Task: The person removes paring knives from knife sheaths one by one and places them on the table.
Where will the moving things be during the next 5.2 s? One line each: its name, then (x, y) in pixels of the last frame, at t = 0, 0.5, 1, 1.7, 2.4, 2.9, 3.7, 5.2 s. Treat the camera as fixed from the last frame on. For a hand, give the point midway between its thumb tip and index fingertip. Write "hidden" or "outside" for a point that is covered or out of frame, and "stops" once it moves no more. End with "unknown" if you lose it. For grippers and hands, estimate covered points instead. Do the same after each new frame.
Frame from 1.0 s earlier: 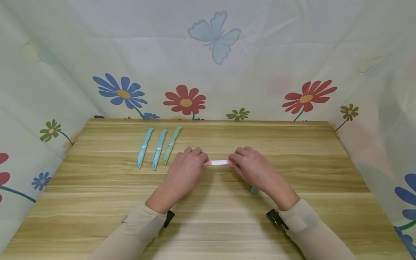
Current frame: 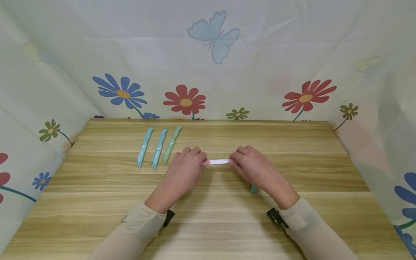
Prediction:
pink-handled paring knife: (210, 162) (208, 161) (205, 158) (199, 160) (204, 159) (213, 161) (228, 163) (235, 162)
pink knife sheath: (230, 161) (231, 160) (232, 158) (234, 156) (241, 149) (245, 152) (244, 177) hidden
left hand: (204, 163) (202, 162) (201, 160) (196, 159) (200, 156) (209, 160) (221, 163) (230, 166)
right hand: (226, 162) (227, 161) (228, 159) (230, 157) (232, 150) (235, 151) (236, 160) (239, 173)

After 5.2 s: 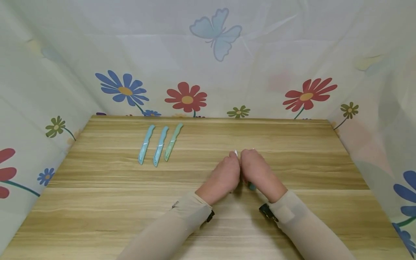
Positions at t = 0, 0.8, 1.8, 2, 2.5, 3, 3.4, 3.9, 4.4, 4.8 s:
pink-handled paring knife: (236, 154) (236, 154) (233, 190) stops
pink knife sheath: hidden (244, 179) (245, 169) stops
green paring knife in green sheath: (174, 142) (174, 142) (174, 142) (174, 142) (174, 142) (174, 142) (174, 142) (174, 142) (173, 150) (176, 151)
left hand: (231, 163) (231, 164) (221, 161) (217, 157) (204, 150) (187, 139) (180, 132) (176, 127) (175, 124) (175, 123)
right hand: (240, 171) (238, 164) (232, 154) (229, 154) (223, 156) (215, 159) (208, 159) (205, 159) (203, 158) (202, 156)

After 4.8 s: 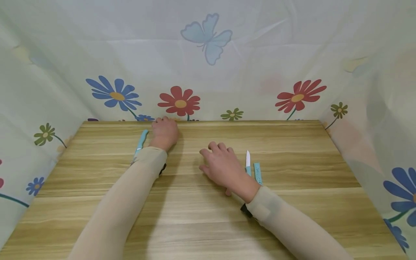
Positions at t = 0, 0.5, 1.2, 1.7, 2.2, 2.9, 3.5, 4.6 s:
green paring knife in green sheath: (169, 156) (172, 158) (182, 147) (182, 148) (182, 148) (190, 140) (199, 144) (203, 158)
left hand: (169, 127) (168, 128) (171, 130) (171, 130) (172, 130) (179, 127) (183, 127) (184, 143)
right hand: (197, 160) (191, 158) (185, 164) (187, 161) (190, 160) (198, 155) (207, 154) (218, 156)

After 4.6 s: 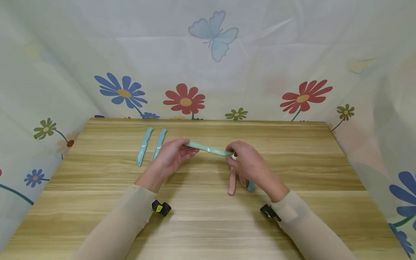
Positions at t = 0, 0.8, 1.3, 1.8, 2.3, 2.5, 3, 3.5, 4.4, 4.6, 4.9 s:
green paring knife in green sheath: (209, 149) (213, 152) (214, 152) (215, 151) (214, 151) (214, 153) (211, 154) (211, 155) (213, 159) (214, 162) (215, 164)
left hand: (188, 141) (190, 147) (193, 148) (192, 144) (198, 145) (201, 148) (203, 154) (202, 156) (203, 161) (204, 163) (205, 163)

